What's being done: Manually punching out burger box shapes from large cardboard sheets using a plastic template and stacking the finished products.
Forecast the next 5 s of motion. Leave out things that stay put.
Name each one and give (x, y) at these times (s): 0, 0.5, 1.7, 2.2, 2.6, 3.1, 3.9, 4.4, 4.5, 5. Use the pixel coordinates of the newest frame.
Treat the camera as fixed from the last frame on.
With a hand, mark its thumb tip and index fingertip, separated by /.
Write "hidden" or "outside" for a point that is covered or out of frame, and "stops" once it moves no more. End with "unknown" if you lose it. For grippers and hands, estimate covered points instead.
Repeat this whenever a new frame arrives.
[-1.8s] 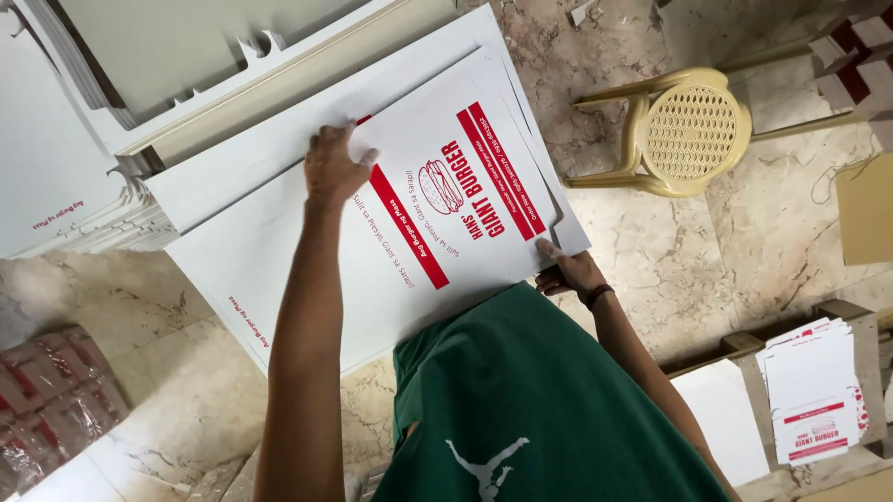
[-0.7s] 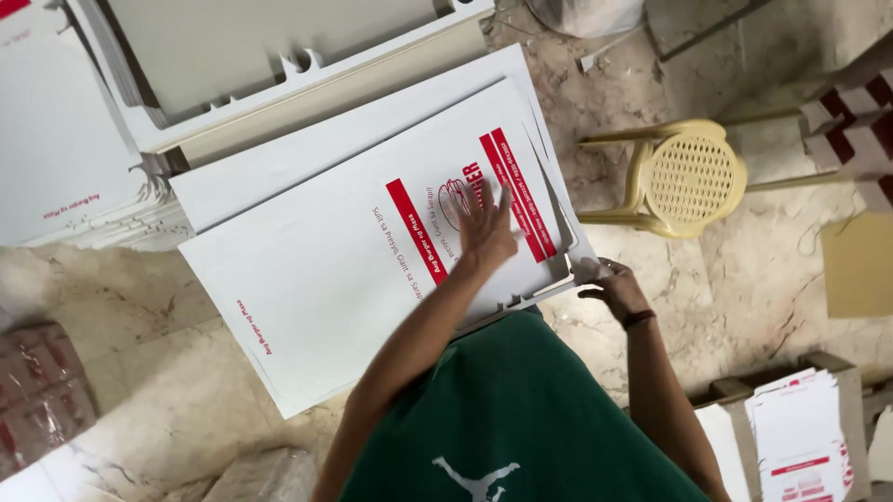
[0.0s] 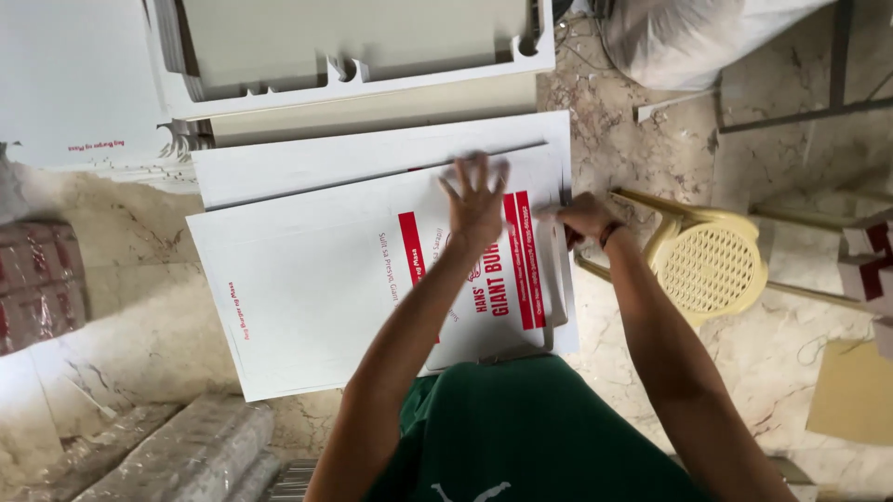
batch of printed die-cut burger box sheets: (388, 276) (384, 268) (389, 274) (401, 249) (417, 254) (420, 260) (422, 265) (419, 268) (419, 269) (422, 285)
left hand: (509, 231)/(509, 170) (517, 259)/(521, 194) (468, 285)/(503, 253) (389, 358)/(431, 349) (414, 353)/(453, 352) (406, 341)/(452, 337) (425, 353)/(464, 323) (400, 347)/(447, 322) stops
right hand: (544, 217)/(558, 234) (531, 173)/(545, 185) (575, 239)/(588, 224) (430, 359)/(433, 361) (432, 353)/(431, 367) (430, 349)/(440, 346) (428, 351)/(416, 376) (425, 350)/(424, 374) (420, 349)/(420, 367) (422, 362)/(426, 376)

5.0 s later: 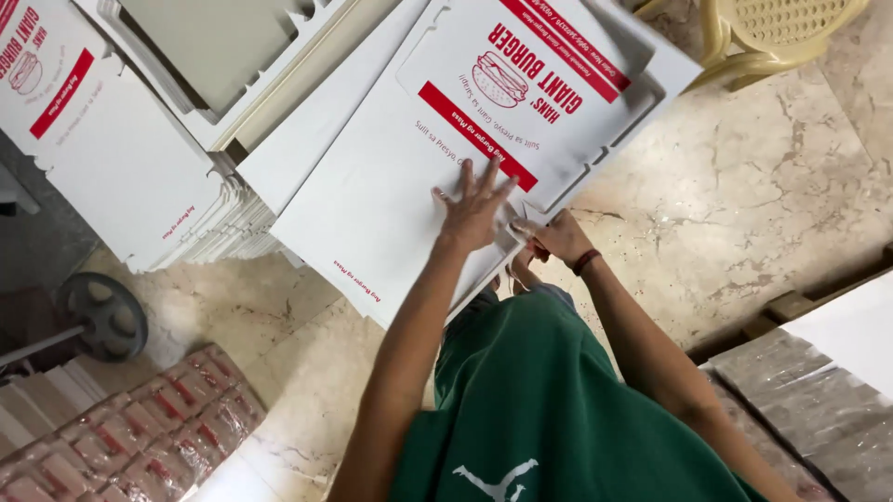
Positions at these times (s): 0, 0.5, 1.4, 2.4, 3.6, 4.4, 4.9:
batch of printed die-cut burger box sheets: (467, 146) (459, 153) (438, 172) (430, 155) (451, 145) (441, 165) (442, 169)
thin white cardboard scrap strip: hidden (554, 195) (657, 199) outside outside outside outside
left hand: (488, 227)/(516, 181) (486, 260)/(481, 237) (493, 268)/(495, 251) (526, 85)/(512, 52) outside outside outside
right hand: (511, 212)/(524, 228) (558, 198)/(542, 206) (719, 148)/(723, 137) outside outside outside outside

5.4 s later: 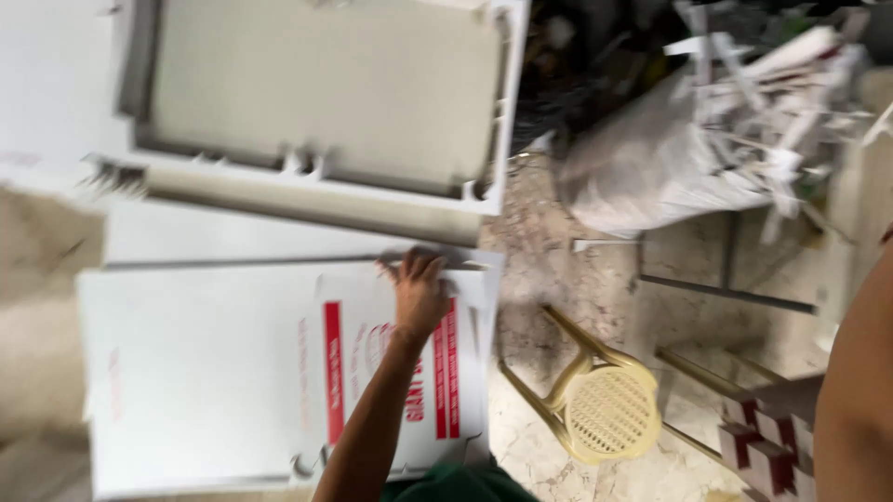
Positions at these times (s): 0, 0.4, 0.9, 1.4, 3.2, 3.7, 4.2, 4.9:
batch of printed die-cut burger box sheets: (286, 376) (299, 379) (295, 382) (293, 381) (294, 386) (299, 384) (318, 395) (307, 394)
left hand: (443, 283)/(445, 262) (428, 303)/(436, 290) (432, 305)/(432, 291) (435, 301)/(432, 291) (293, 291)/(278, 253) (289, 313)/(290, 271) (263, 313)/(264, 286) (131, 296)/(134, 282)
right hand: outside/(874, 165) (456, 262)/(457, 253) (423, 275)/(427, 270) (423, 273)/(428, 268) outside/(459, 496) (325, 475)/(327, 458) (333, 478)/(329, 469) (144, 497)/(159, 477)

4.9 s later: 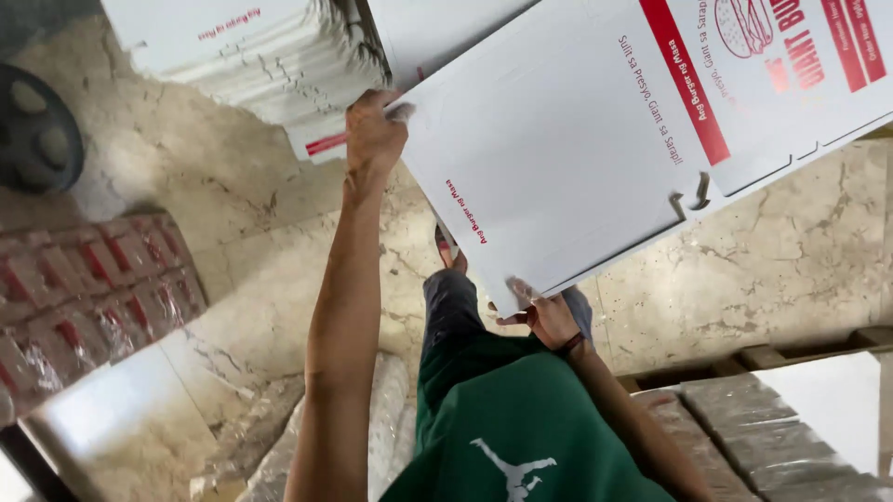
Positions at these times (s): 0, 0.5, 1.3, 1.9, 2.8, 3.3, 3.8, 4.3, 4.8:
batch of printed die-cut burger box sheets: (656, 98) (646, 90) (649, 95) (657, 88) (609, 193) (636, 224) (679, 128) (583, 134) (570, 121)
left hand: (411, 103)/(403, 92) (482, 265)/(516, 205) (478, 263)/(522, 198) (476, 206)/(508, 166) (583, 79)/(567, 91) (628, 150)/(633, 136) (460, 178)/(426, 92) (523, 250)/(513, 224) (596, 266)/(590, 256)
right hand: (520, 279)/(514, 268) (495, 290)/(493, 282) (490, 290)/(486, 312) (492, 291)/(486, 282) (544, 341)/(541, 331) (557, 373)/(559, 357) outside/(882, 324) outside outside

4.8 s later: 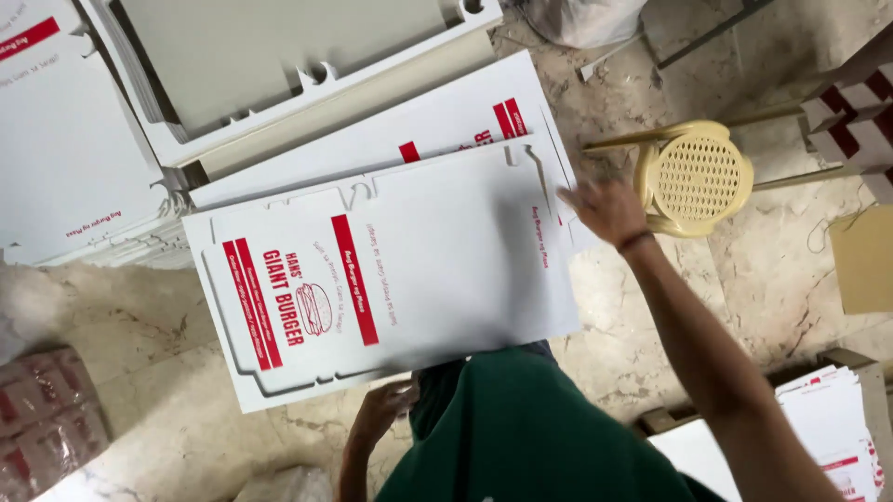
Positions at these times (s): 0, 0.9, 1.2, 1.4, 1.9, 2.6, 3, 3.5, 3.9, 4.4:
batch of printed die-cut burger box sheets: (384, 272) (386, 261) (386, 267) (389, 265) (390, 257) (393, 255) stops
left hand: (411, 393)/(415, 380) (544, 256)/(529, 211) (532, 256)/(527, 201) (532, 257)/(527, 210) (551, 293)/(552, 241) (546, 290)/(549, 235) (545, 286)/(547, 233) (549, 284)/(547, 234) (543, 283)/(546, 235) (554, 267)/(547, 215)
right hand: (554, 190)/(575, 195) (535, 204)/(536, 194) (553, 202)/(550, 199) (560, 203)/(555, 191) (561, 271)/(554, 271) (552, 266)/(560, 263) (566, 261)/(570, 266) (600, 251)/(576, 260) (559, 281)/(554, 301) (565, 259)/(551, 274)

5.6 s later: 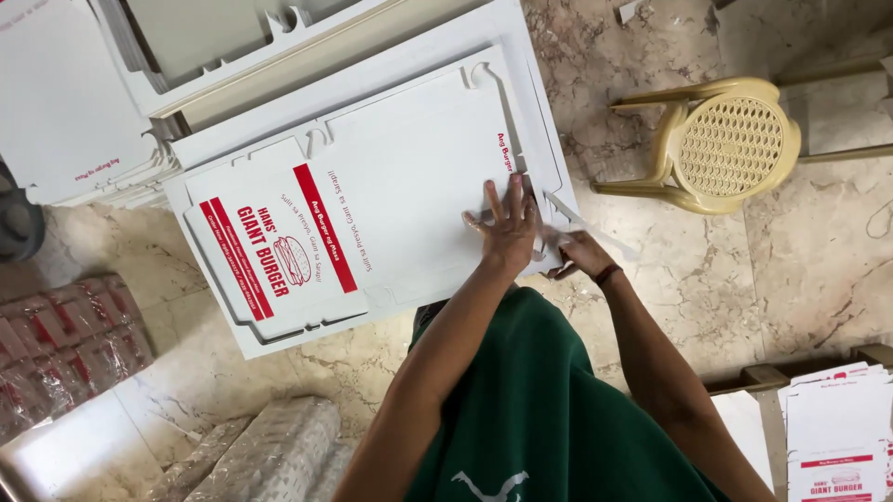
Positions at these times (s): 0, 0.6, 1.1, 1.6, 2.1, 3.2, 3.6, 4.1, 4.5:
batch of printed die-cut burger box sheets: (366, 213) (366, 217) (376, 214) (384, 212) (384, 219) (392, 205) (383, 217) (378, 220) (371, 231)
left hand: (523, 246)/(529, 202) (526, 249)/(530, 194) (509, 260)/(527, 205) (518, 245)/(539, 194) (519, 241)/(536, 199) (398, 291)/(403, 235) (390, 290)/(403, 237) (390, 288)/(396, 244) (263, 331)/(231, 311)
right hand: (549, 239)/(543, 247) (537, 255)/(527, 254) (540, 246)/(533, 273) (548, 244)/(543, 270) (547, 261)/(548, 283) (428, 290)/(427, 312) (411, 293)/(402, 326) (407, 301)/(400, 333) (417, 301)/(416, 314)

